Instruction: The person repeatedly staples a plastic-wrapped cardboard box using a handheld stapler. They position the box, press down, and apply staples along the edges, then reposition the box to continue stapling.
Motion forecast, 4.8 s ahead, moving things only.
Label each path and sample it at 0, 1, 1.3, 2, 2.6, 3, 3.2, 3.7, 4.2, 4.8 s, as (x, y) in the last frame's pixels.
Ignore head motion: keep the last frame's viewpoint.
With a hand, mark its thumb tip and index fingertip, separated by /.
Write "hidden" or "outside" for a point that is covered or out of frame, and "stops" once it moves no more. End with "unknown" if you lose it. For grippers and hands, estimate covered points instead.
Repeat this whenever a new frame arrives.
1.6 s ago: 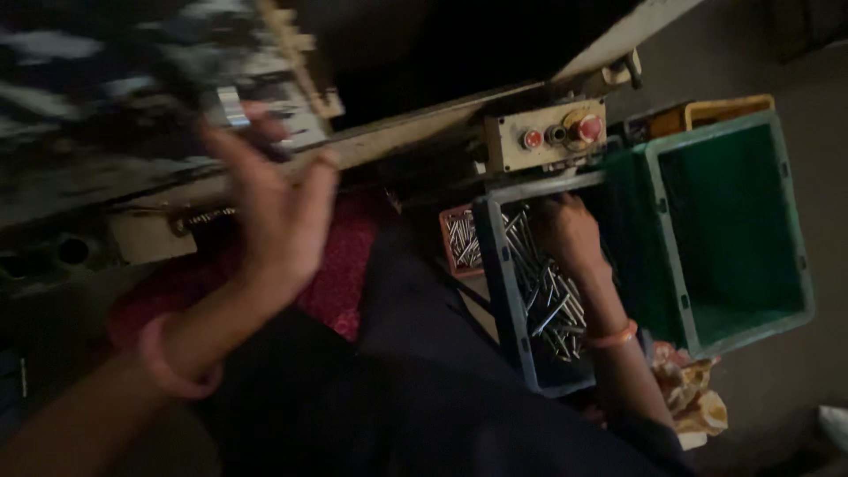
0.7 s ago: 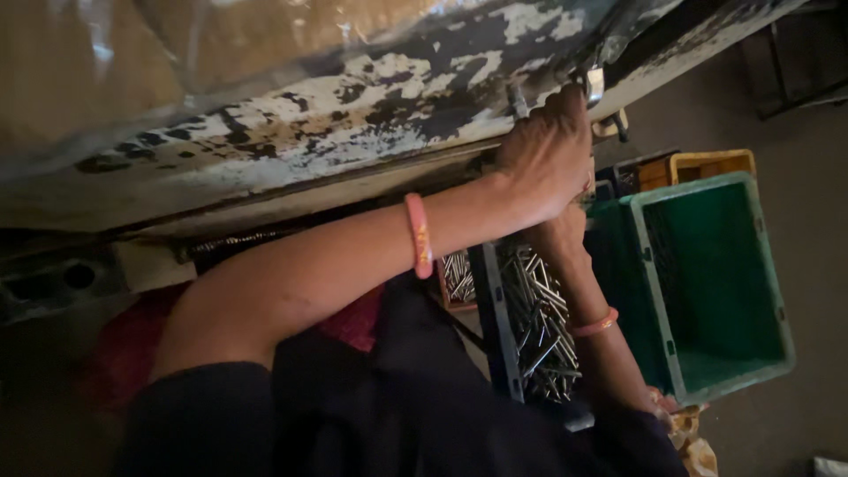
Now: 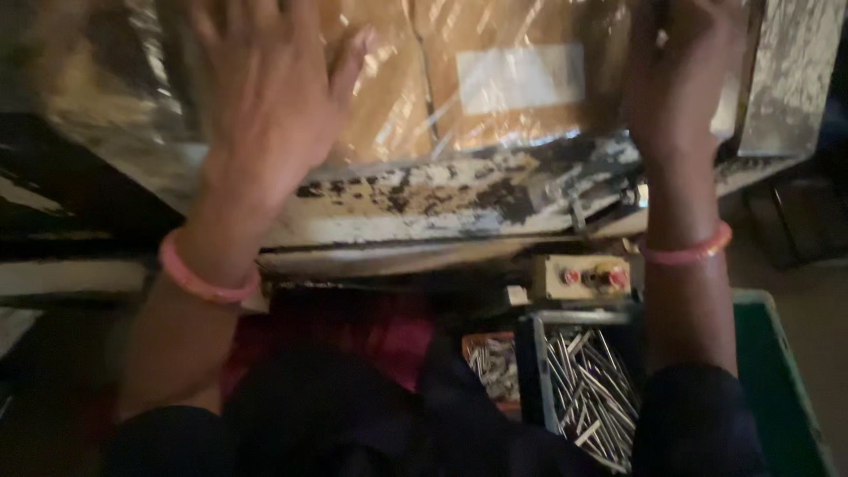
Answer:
left hand: (375, 30)/outside (373, 71)/outside stops
right hand: outside (560, 16)/outside stops

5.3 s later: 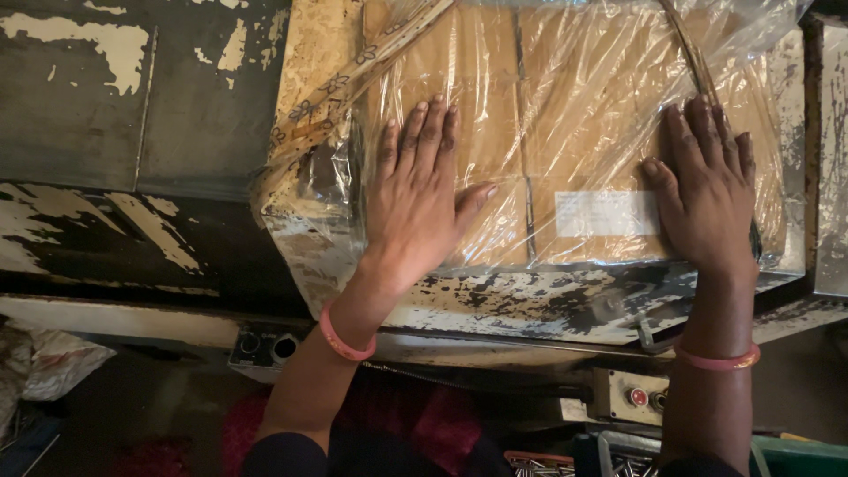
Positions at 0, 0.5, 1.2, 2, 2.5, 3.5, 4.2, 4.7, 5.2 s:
sliding machine door with plastic-wrapped cardboard cover: (534, 191) (534, 191) (534, 191) (534, 191) (534, 191) (473, 185) (272, 170) (200, 167) (196, 165)
steel pin: hidden hidden hidden hidden hidden (742, 333) (610, 318) (491, 177) (488, 138)
left hand: (490, 183)/(443, 110) (490, 183)/(442, 110) (488, 181)/(442, 110) (489, 178)/(445, 104) (484, 174)/(440, 105) (677, 333)/(678, 320) (512, 310)/(502, 313) (397, 314)/(397, 326) (406, 330)/(404, 330)
right hand: (653, 159)/(676, 104) (654, 159)/(676, 105) (659, 158)/(679, 105) (674, 169)/(687, 119) (693, 181)/(699, 160) (771, 345)/(786, 327) (604, 319)/(601, 311) (497, 175)/(493, 170) (483, 96)/(489, 90)

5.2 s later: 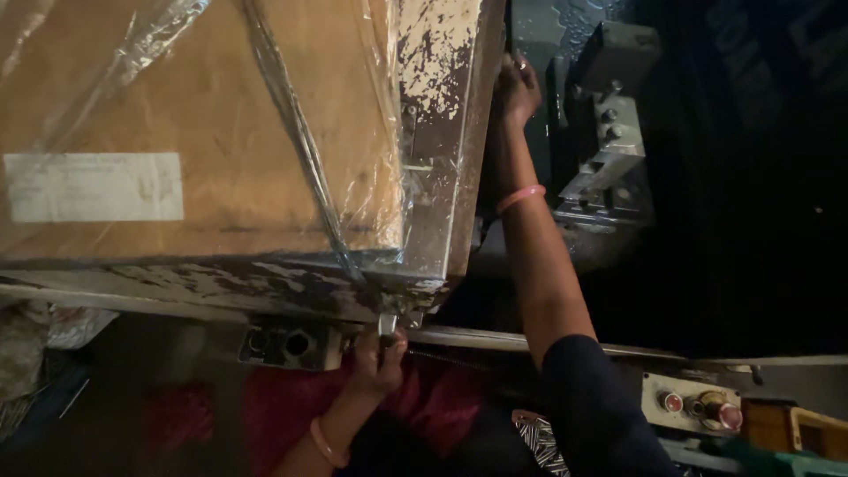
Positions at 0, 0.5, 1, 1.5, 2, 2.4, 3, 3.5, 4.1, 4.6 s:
sliding machine door with plastic-wrapped cardboard cover: (146, 166) (139, 170) (163, 190) (231, 224) (231, 224) (231, 224) (231, 224) (140, 181) (338, 237) (486, 273)
steel pin: (509, 116) (509, 72) hidden hidden hidden hidden hidden hidden hidden hidden
left hand: (401, 341)/(399, 340) (402, 342)/(399, 343) (408, 347)/(408, 343) (270, 314)/(259, 312) (258, 381)/(253, 389) (252, 380)/(247, 378) (269, 334)/(255, 333) (398, 344)/(364, 298) (370, 328)/(324, 277) (577, 374)/(535, 303)
right hand: (507, 60)/(515, 52) (542, 72)/(526, 72) (528, 52)/(517, 72) (474, 109)/(477, 102) (520, 78)/(499, 81) (516, 67)/(492, 73) (496, 52)/(496, 75) (528, 141)/(498, 152) (574, 327)/(562, 315) outside/(814, 471)

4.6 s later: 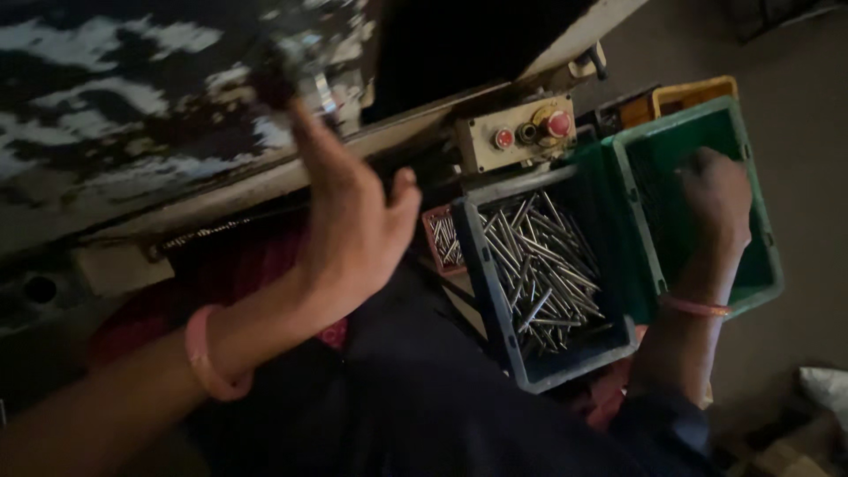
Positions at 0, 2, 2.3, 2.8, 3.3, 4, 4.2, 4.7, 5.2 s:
sliding machine door with plastic-wrapped cardboard cover: (166, 86) outside stops
left hand: (405, 172)/(306, 103) outside outside outside outside outside outside outside outside
right hand: (681, 164)/(682, 158) outside outside outside outside outside outside outside outside

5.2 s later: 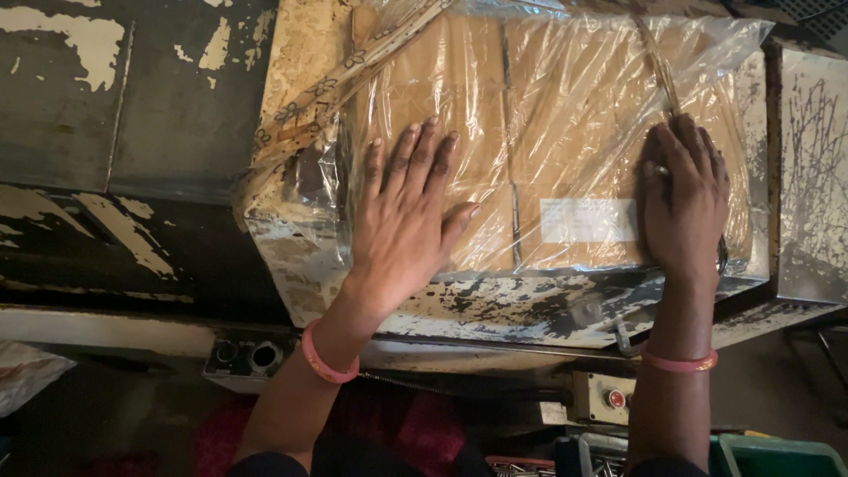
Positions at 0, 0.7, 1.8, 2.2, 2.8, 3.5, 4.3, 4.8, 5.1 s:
sliding machine door with plastic-wrapped cardboard cover: (518, 199) (518, 199) (518, 199) (518, 199) (518, 199) (518, 199) (518, 199) (475, 188) (433, 178)
steel pin: (662, 170) (661, 171) (660, 170) (661, 169) (658, 174) (657, 179) (708, 265) (737, 315) (699, 321)
left hand: (473, 204)/(443, 135) (472, 202)/(441, 135) (468, 204)/(441, 134) (467, 201)/(439, 133) (466, 202)/(439, 133) (465, 194)/(437, 125) (612, 357)/(618, 332) (664, 318)/(653, 320) (638, 320)/(619, 318)
right hand: (654, 164)/(662, 124) (654, 165)/(662, 125) (652, 165)/(662, 124) (653, 164)/(666, 121) (647, 168)/(665, 126) (650, 175)/(669, 132) (792, 282)/(755, 276) (741, 322)/(714, 293) (712, 333)/(699, 319)

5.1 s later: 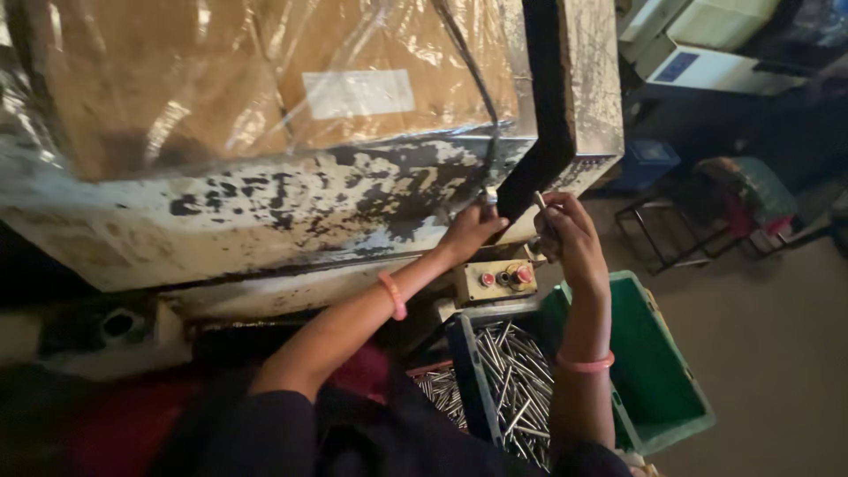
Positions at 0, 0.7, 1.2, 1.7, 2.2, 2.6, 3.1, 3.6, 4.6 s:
sliding machine door with plastic-wrapped cardboard cover: (272, 106) outside outside outside outside outside stops
steel pin: (542, 204) (406, 217) (373, 157) (344, 105) (320, 60) hidden hidden hidden (310, 55)
left hand: (505, 221)/(490, 224) (240, 246)/(243, 265) (262, 281)/(263, 294) (268, 287)/(267, 298) (267, 292)/(266, 304) (244, 302)/(232, 283) (126, 349)/(120, 354) (108, 377)/(123, 375) (215, 301)/(205, 286)
right hand: (552, 212)/(542, 203) (407, 218)/(401, 214) (341, 96)/(337, 98) (316, 43)/(318, 43) (343, 54)/(329, 56) (321, 46)/(317, 54) (337, 48)/(323, 46) (325, 56)/(315, 63) (334, 58)/(313, 80)

